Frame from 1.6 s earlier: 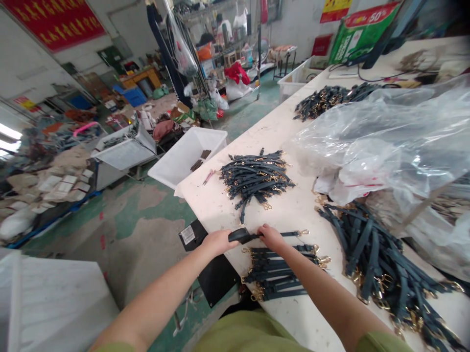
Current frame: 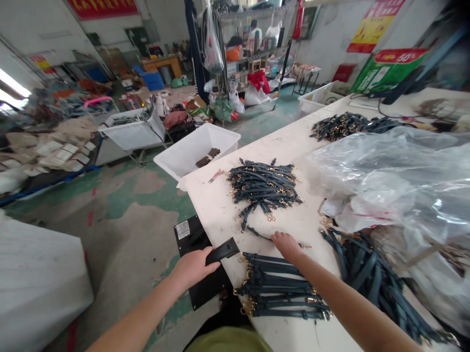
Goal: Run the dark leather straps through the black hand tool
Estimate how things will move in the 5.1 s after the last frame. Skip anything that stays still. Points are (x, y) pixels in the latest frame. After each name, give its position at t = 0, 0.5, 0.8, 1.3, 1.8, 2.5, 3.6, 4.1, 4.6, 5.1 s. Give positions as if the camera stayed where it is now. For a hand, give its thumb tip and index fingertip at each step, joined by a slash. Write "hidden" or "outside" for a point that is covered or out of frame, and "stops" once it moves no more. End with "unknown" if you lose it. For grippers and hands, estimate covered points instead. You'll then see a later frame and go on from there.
black hand tool: (222, 251) (231, 254) (241, 242) (252, 240) (247, 239) (225, 242) (246, 238) (250, 240) (249, 241) (230, 245)
left hand: (218, 265)/(214, 255) (230, 267)/(225, 254) (241, 250)/(237, 243) (247, 250)/(242, 241) (248, 248)/(243, 241) (223, 251)/(220, 243) (249, 247)/(246, 239) (246, 248)/(242, 239) (250, 249)/(244, 240) (225, 255)/(222, 244)
right hand: (277, 244)/(273, 242) (257, 242)/(256, 238) (259, 241)/(258, 239) (260, 240)/(258, 238) (262, 240)/(259, 236) (256, 243)/(257, 239) (265, 241)/(263, 239) (264, 242)/(262, 239) (264, 242)/(262, 239) (257, 241)/(258, 239)

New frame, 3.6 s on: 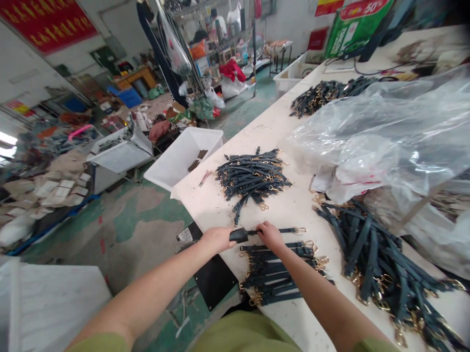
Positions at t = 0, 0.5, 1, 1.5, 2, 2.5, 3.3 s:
black hand tool: (238, 236) (242, 237) (241, 238) (222, 246) (218, 262) (220, 264) (222, 268)
dark leather strap with gold clasp: (275, 231) (277, 232) (277, 232) (274, 233) (273, 243) stops
left hand: (241, 244)/(238, 237) (238, 246)/(235, 238) (242, 245)/(237, 238) (218, 257)/(215, 247) (214, 276)/(210, 263) (217, 279)/(213, 264) (218, 284)/(214, 268)
right hand: (260, 233)/(259, 231) (260, 234)/(259, 232) (260, 235)/(258, 232) (253, 235)/(254, 233) (252, 246)/(254, 242) stops

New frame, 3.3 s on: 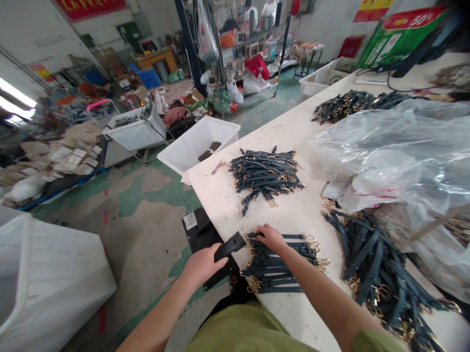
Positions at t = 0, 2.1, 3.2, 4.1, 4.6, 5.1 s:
black hand tool: (230, 247) (238, 227) (244, 229) (220, 222) (200, 237) (201, 246)
dark leather strap with gold clasp: (280, 236) (276, 230) (279, 235) (279, 247) stops
dark leather strap with gold clasp: hidden hidden hidden hidden (273, 189) (307, 183)
left hand: (226, 260)/(222, 246) (240, 236)/(234, 230) (244, 236)/(239, 230) (215, 231)/(213, 223) (193, 251)/(195, 239) (195, 261)/(194, 246)
right hand: (259, 237)/(258, 234) (264, 227)/(263, 227) (261, 234)/(259, 232) (264, 195)/(262, 192) (271, 193)/(269, 192) (301, 192)/(303, 186)

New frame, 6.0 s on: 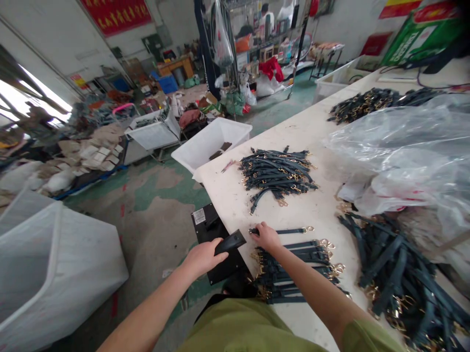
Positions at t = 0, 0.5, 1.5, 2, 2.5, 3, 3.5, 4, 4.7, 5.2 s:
black hand tool: (230, 242) (240, 238) (250, 232) (237, 235) (233, 238) (251, 233) (253, 232) (245, 230) (227, 222) (228, 231)
dark leather strap with gold clasp: (281, 231) (281, 231) (285, 231) (280, 232) (282, 236) (287, 237) (289, 235) (284, 236) (282, 242) (282, 242)
dark leather strap with gold clasp: hidden hidden hidden hidden hidden hidden hidden hidden (281, 180) (280, 223)
left hand: (227, 255)/(223, 242) (239, 248)/(234, 238) (246, 240)/(240, 233) (236, 244)/(232, 237) (228, 248)/(225, 240) (248, 240)/(242, 234) (249, 240)/(244, 233) (242, 238)/(239, 232) (222, 231)/(220, 223) (223, 242)/(222, 234)
right hand: (253, 234)/(256, 231) (262, 231)/(262, 231) (265, 230)/(264, 230) (264, 231)/(263, 230) (264, 234)/(263, 232) (267, 235)/(265, 233) (268, 235)/(265, 233) (269, 237)/(266, 236) (279, 181)/(278, 181) (285, 227)/(279, 226)

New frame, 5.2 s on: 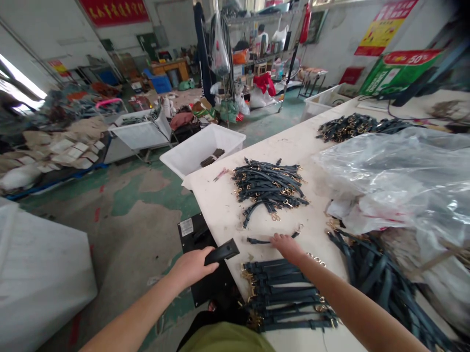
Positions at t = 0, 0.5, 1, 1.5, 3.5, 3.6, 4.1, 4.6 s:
black hand tool: (222, 252) (224, 264) (225, 268) (244, 251) (246, 251) (252, 251) (222, 256) (220, 262)
dark leather strap with gold clasp: (275, 241) (277, 248) (276, 250) (281, 250) (279, 249) (283, 249) (277, 248) (273, 253)
left hand: (217, 266)/(215, 255) (219, 277)/(216, 266) (220, 285)/(217, 271) (241, 261)/(234, 253) (247, 259)/(239, 251) (246, 259)/(239, 251) (217, 267)/(213, 259) (215, 274)/(211, 264)
right hand: (279, 245)/(273, 243) (252, 256)/(250, 249) (241, 253)/(245, 247) (258, 250)/(256, 248) (258, 249)/(256, 247) (258, 250)/(256, 246) (256, 248)/(255, 246) (246, 253)/(244, 249)

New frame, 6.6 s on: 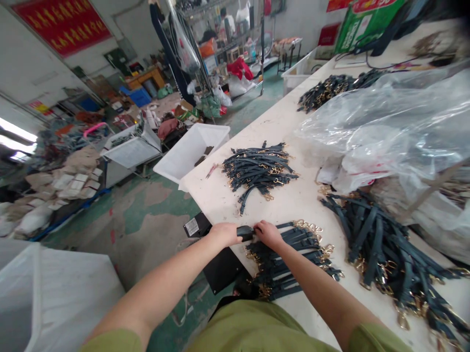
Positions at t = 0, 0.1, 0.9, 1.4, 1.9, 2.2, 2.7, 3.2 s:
black hand tool: (245, 233) (244, 233) (235, 235) (214, 231) (214, 234) (214, 241) (214, 247) (218, 247)
dark leather strap with gold clasp: (279, 226) (279, 225) (276, 226) (274, 235) stops
dark leather strap with gold clasp: hidden hidden hidden hidden (249, 195) (261, 208) (269, 216) (259, 220)
dark leather strap with gold clasp: hidden hidden hidden hidden (252, 191) (260, 201) (265, 202) (265, 202)
left hand: (246, 239)/(240, 235) (245, 239)/(239, 234) (232, 244)/(229, 237) (211, 239)/(210, 232) (210, 245)/(208, 236) (210, 252)/(209, 243) (210, 261)/(209, 251) (217, 258)/(214, 250)
right hand: (257, 229)/(256, 229) (258, 229)/(256, 228) (256, 228)/(255, 228) (263, 216)/(265, 217) (256, 189)/(255, 190) (267, 203)/(265, 203) (256, 228)/(253, 226) (248, 230)/(245, 226)

